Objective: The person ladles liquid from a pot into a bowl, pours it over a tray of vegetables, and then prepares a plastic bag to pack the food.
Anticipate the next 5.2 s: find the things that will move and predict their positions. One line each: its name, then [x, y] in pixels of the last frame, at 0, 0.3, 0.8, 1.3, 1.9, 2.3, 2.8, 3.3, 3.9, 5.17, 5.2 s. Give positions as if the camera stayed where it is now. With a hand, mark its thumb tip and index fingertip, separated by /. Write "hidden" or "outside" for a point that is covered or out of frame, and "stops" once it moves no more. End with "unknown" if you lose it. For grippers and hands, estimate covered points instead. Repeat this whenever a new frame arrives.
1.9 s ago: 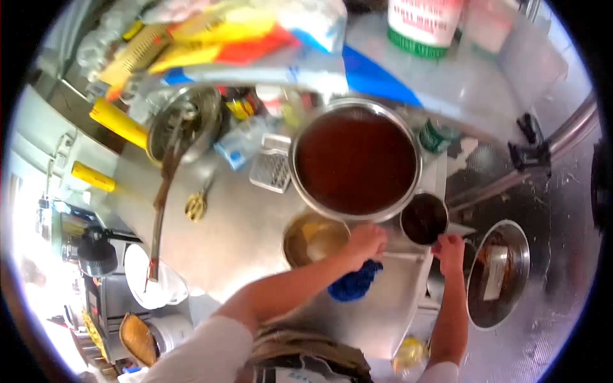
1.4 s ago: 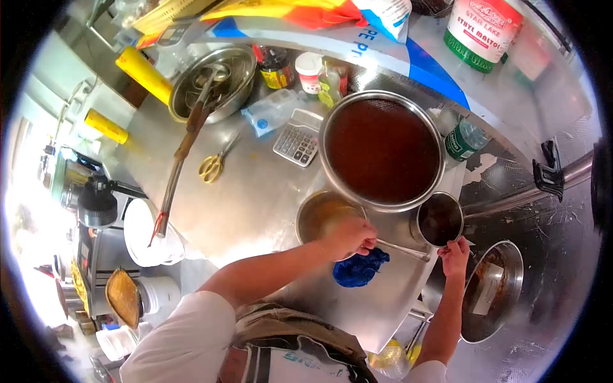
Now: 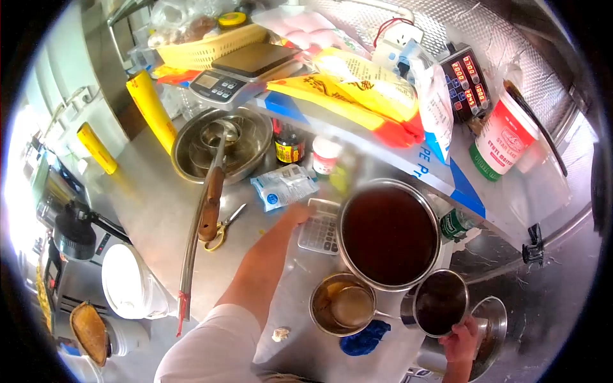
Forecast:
small steel cup of dark sauce: [440, 303] [418, 294] [346, 240] [296, 215] [317, 205] stops
white calculator: [321, 227] [325, 225] [254, 242] [196, 315] [144, 304] [98, 276] [103, 279] [106, 273] [100, 278] stops
yellow and red packet: [350, 96] [350, 96] [350, 96] [350, 96] [350, 96] [350, 96] [350, 96] [328, 74] [386, 15] [284, 35] [284, 35]
white and blue packet: [436, 110] [436, 110] [436, 110] [436, 110] [436, 110] [436, 110] [436, 110] [436, 110] [436, 110] [404, 68] [397, 65]
left hand: [311, 206]/[307, 208] [316, 206]/[315, 210] [229, 237]/[234, 238] [174, 307]/[180, 306] [123, 307]/[125, 301] [75, 277]/[86, 274] [80, 274]/[91, 269] [83, 272]/[93, 268] [77, 276]/[87, 270] stops
right hand: [456, 326]/[458, 320] [439, 321]/[443, 320] [370, 267]/[373, 268] [301, 232]/[305, 232] [316, 224]/[318, 223] [331, 185]/[352, 173] [364, 139]/[417, 73] [343, 103]/[353, 76] [373, 35]/[376, 43] [393, 84]/[400, 84] [386, 82]/[394, 82]

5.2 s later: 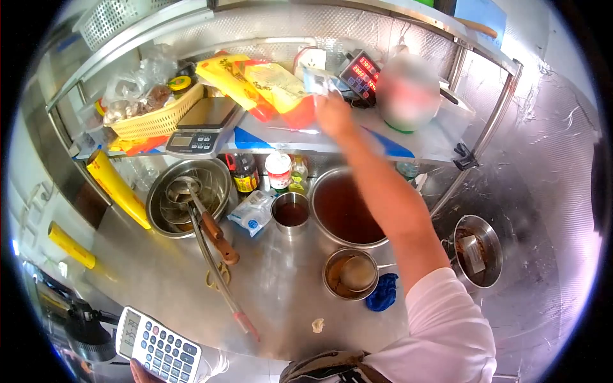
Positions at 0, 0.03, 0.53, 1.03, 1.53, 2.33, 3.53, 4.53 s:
white calculator: [159, 348] [159, 348] [163, 342] [258, 237] [361, 122] [426, 221] hidden hidden
white and blue packet: [321, 86] [316, 86] [302, 81] [305, 91] [305, 91] [305, 91] hidden hidden
left hand: [133, 361]/[136, 354] [133, 362]/[136, 354] [132, 356]/[136, 347] [189, 219]/[199, 214] [335, 104]/[334, 109] [170, 326]/[177, 317] unknown
right hand: [318, 101]/[322, 98] [313, 101]/[318, 98] [284, 92]/[309, 83] [343, 89]/[340, 89] [474, 228]/[461, 227] [406, 338]/[389, 336] unknown

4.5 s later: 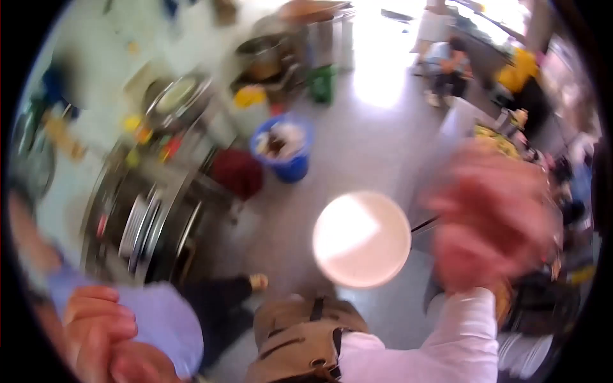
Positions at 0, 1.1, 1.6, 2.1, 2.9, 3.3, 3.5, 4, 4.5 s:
clear plastic disposable gloves: hidden hidden hidden hidden [495, 132] [499, 127] [499, 126] [502, 118] [494, 100]
left hand: [138, 367]/[103, 314] [373, 75]/[376, 83] [437, 70]/[437, 76] [480, 94]/[479, 93] [499, 136]/[498, 136] [500, 128]/[498, 126] [499, 126]/[497, 125] [502, 118]/[501, 119] [494, 101]/[492, 98]
right hand: [402, 210]/[418, 175] [373, 62]/[379, 64] [401, 113]/[399, 122] [417, 118]/[417, 122] [425, 91]/[422, 90] [432, 91]/[429, 90] [433, 96]/[429, 95] [441, 92]/[437, 92] [496, 123]/[496, 125]

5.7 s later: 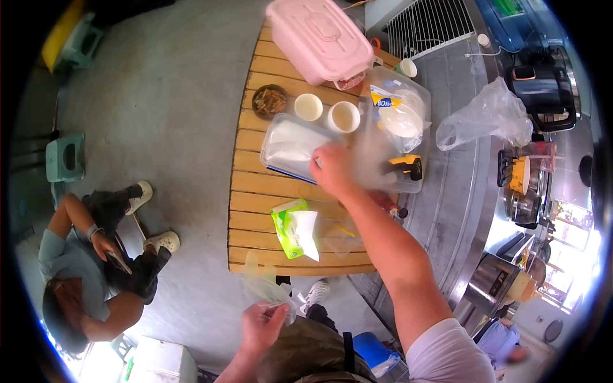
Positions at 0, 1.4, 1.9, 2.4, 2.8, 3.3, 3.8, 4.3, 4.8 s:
clear plastic disposable gloves: [266, 287] [291, 195] [315, 313] outside outside outside [469, 374] [500, 357] [504, 357]
left hand: [284, 308]/[284, 312] [280, 172]/[280, 175] [358, 337]/[342, 344] outside outside outside [477, 374]/[473, 372] [491, 367]/[491, 367] [494, 365]/[495, 364]
right hand: [317, 161]/[318, 159] [324, 145]/[326, 147] [369, 336]/[369, 313] outside outside outside [468, 370]/[468, 370] [495, 360]/[504, 351] [505, 360]/[510, 351]

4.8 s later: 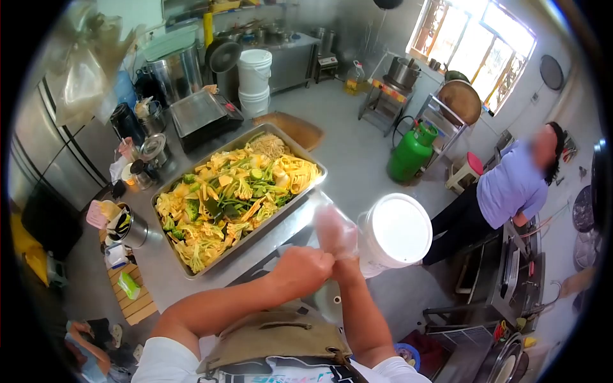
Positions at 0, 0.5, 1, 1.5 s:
clear plastic disposable gloves: [335, 233] [323, 213] [309, 261] [269, 230]
left hand: [326, 267]/[321, 266] [337, 268]/[326, 267] [317, 262]/[307, 266] [258, 230]/[255, 223]
right hand: [343, 233]/[333, 212] [358, 218]/[327, 190] [385, 203]/[360, 172] [319, 261]/[313, 251]

